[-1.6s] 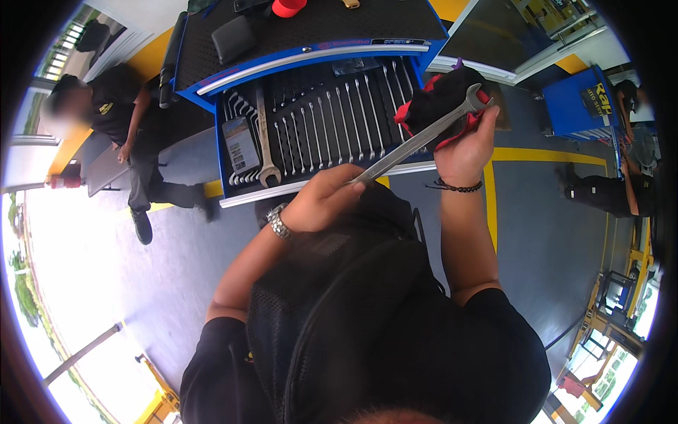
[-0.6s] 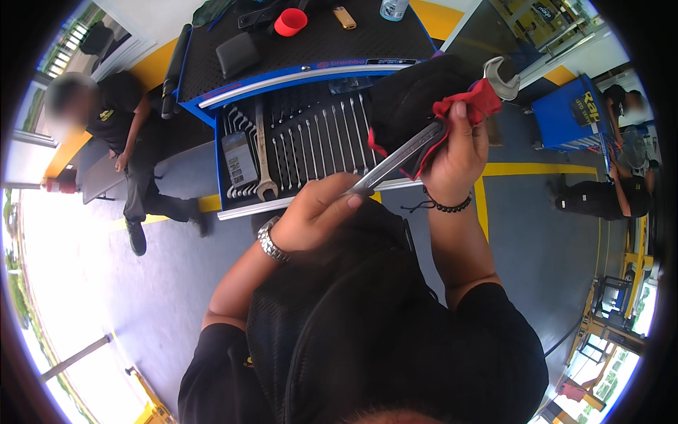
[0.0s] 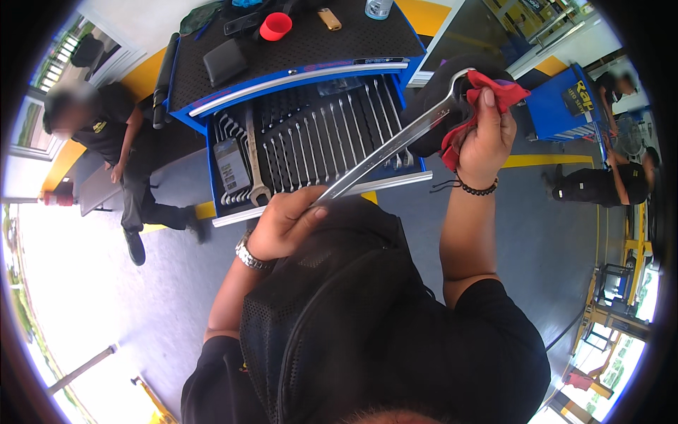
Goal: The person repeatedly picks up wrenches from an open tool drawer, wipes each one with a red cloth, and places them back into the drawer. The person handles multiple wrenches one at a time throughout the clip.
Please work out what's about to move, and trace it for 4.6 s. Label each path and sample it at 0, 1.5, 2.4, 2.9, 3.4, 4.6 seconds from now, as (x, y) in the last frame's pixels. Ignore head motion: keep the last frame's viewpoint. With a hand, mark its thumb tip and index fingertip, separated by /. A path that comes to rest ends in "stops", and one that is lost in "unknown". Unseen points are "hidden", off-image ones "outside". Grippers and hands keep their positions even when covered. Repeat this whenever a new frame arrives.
red and black cloth: (471, 109) (485, 141) (463, 111) (439, 120) (415, 127) (434, 112)
silver combination wrench: (390, 148) (388, 192) (376, 150) (373, 153) (411, 137) (354, 187)
left hand: (323, 212)/(329, 193) (309, 210)/(324, 224) (304, 203)/(307, 188) (305, 202)/(309, 193) (338, 209)/(337, 161) (357, 194)/(357, 179)
right hand: (491, 95)/(474, 81) (516, 130)/(477, 113) (449, 93)/(447, 98) (486, 117)/(462, 95) (451, 105)/(418, 87) (443, 103)/(431, 107)

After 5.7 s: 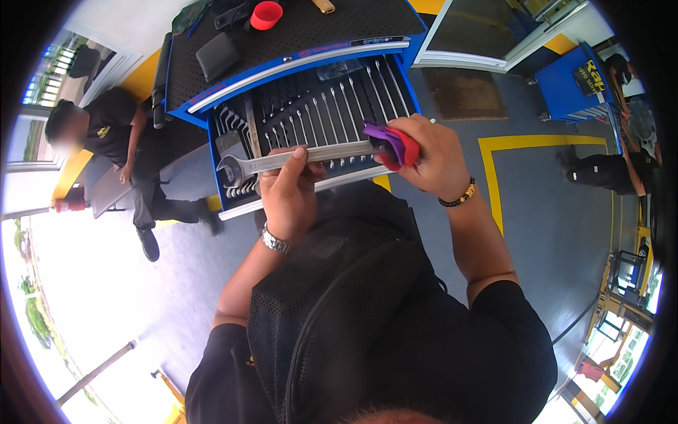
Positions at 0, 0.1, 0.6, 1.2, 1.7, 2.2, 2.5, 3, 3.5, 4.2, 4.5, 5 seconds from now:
red and black cloth: (394, 146) (387, 151) (409, 166) (386, 148) (381, 145) (405, 161) (401, 156) (388, 153) (382, 152) (386, 154) stops
silver combination wrench: (312, 155) (313, 147) (384, 110) (377, 108) (375, 107) (373, 116) (373, 116) (370, 113) (366, 109) (362, 95) stops
left hand: (295, 154)/(303, 150) (307, 144)/(313, 143) (339, 160)/(330, 164) (336, 172)/(330, 173) (338, 175)/(331, 175) (337, 174)/(333, 174) (339, 176)/(333, 174) (339, 176)/(332, 175) (339, 178)/(333, 176) (340, 183)/(334, 180) (340, 184)/(334, 182) (339, 178)/(332, 178)
right hand: (398, 155)/(408, 120) (385, 165)/(391, 144) (406, 153)/(406, 146) (390, 145)/(388, 123) (384, 151)/(384, 128) (404, 162)/(392, 143) (400, 156)/(391, 138) (389, 163)/(380, 137) (387, 163)/(376, 127) (383, 161)/(378, 126) (385, 153)/(387, 129) (389, 154)/(399, 154)

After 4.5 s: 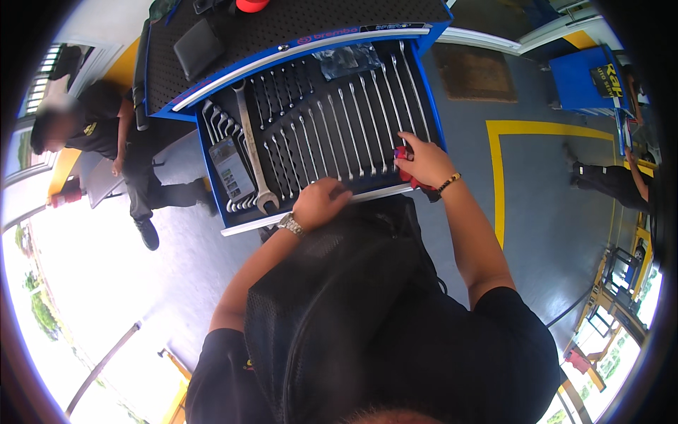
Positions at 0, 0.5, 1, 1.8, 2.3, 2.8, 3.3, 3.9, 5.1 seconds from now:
red and black cloth: (407, 166) (402, 162) (402, 162) (436, 151) (402, 149) (468, 125) (513, 150) (488, 165) (506, 179)
silver combination wrench: (394, 109) (397, 116) (381, 126) (395, 145) (469, 165) (435, 249) (415, 310) (373, 231) (422, 335)
left hand: (347, 195)/(340, 191) (346, 189)/(339, 186) (383, 133)/(395, 144) (387, 162)/(396, 162) (358, 187)/(368, 125) (337, 225)/(331, 167) (298, 242)/(321, 213) (279, 260)/(292, 225) (304, 251)/(330, 223)
right hand: (398, 163)/(401, 134) (401, 161)/(411, 161) (396, 133)/(390, 138) (468, 153)/(454, 131) (412, 145)/(382, 138) (514, 119)/(494, 96) (540, 149)/(522, 125) (556, 147)/(524, 98) (570, 148)/(531, 152)

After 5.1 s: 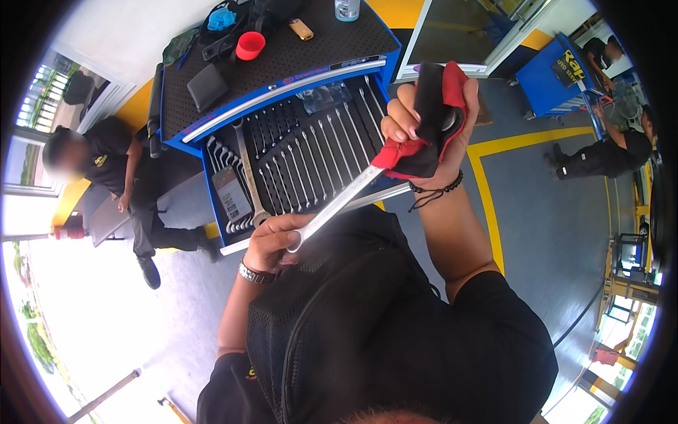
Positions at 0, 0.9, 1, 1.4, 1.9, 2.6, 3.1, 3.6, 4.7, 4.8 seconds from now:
red and black cloth: (429, 122) (391, 112) (382, 113) (346, 138) (322, 191) (327, 188) (387, 138) (365, 182) (382, 154) (379, 157)
silver combination wrench: (360, 183) (349, 134) (367, 144) (336, 156) (273, 168) (258, 180) (273, 154) (294, 168) (370, 127) (371, 130)
left hand: (292, 237)/(315, 218) (305, 201)/(315, 226) (333, 202)/(332, 212) (341, 195)/(303, 136) (228, 167)/(215, 156) (197, 178)/(191, 180) (189, 193)/(187, 178) (223, 168)/(221, 154) (316, 206)/(313, 210) (316, 206)/(312, 211)
right hand: (476, 85)/(430, 89) (442, 98)/(404, 98) (433, 90)/(383, 92) (342, 154)/(326, 145) (317, 199)/(311, 190) (322, 198)/(329, 180) (408, 123)/(375, 112) (367, 188)/(356, 170) (389, 163)/(387, 145) (387, 167)/(386, 150)

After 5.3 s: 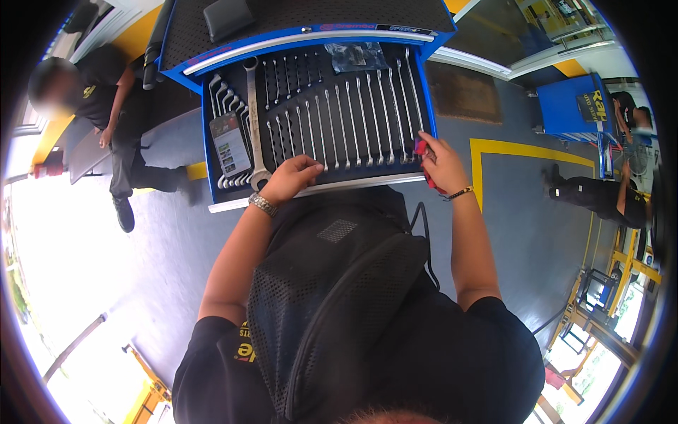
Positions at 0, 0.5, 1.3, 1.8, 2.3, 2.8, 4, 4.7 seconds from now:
red and black cloth: (424, 157) (406, 156) (410, 152) (435, 159) (416, 155) (456, 155) (498, 167) (505, 182)
large silver combination wrench: (407, 108) (407, 108) (407, 108) (412, 107) (401, 100) (394, 97) (463, 206) (466, 217)
left hand: (321, 167)/(319, 170) (320, 169)/(319, 172) (316, 166)/(316, 170) (329, 166)/(324, 166) (409, 123)/(417, 140) (395, 115)/(393, 127) (397, 222)/(395, 204) (388, 214)/(386, 195)
right hand: (421, 158)/(424, 138) (406, 168)/(403, 137) (411, 158)/(419, 154) (424, 143)/(426, 146) (408, 136)/(408, 135) (483, 142)/(464, 129) (531, 153)/(518, 146) (556, 163)/(533, 168)

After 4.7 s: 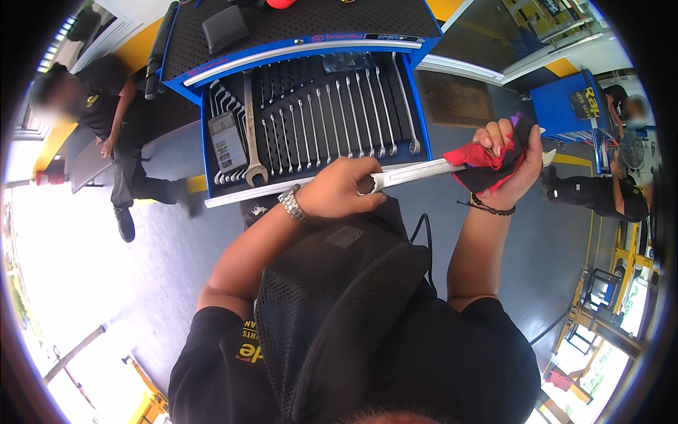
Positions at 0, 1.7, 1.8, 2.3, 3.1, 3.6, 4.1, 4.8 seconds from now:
red and black cloth: (495, 156) (387, 140) (412, 126) (447, 134) (406, 102) (506, 95) (402, 164) (420, 185)
large silver combination wrench: (450, 165) (303, 122) (313, 116) (357, 135) (392, 115) (439, 121) (362, 121) (414, 120)
left hand: (380, 199)/(377, 181) (231, 106)/(241, 102) (241, 106)/(252, 103) (298, 135)/(306, 132) (400, 139)/(396, 132) (395, 152)/(393, 159) (362, 135)/(374, 139) (333, 152)/(332, 153)
right hand: (542, 130)/(520, 137) (365, 147)/(386, 138) (389, 116)/(402, 122) (480, 103)/(461, 101) (392, 90)/(406, 81) (515, 69)/(508, 75) (386, 153)/(383, 142) (411, 169)/(413, 163)

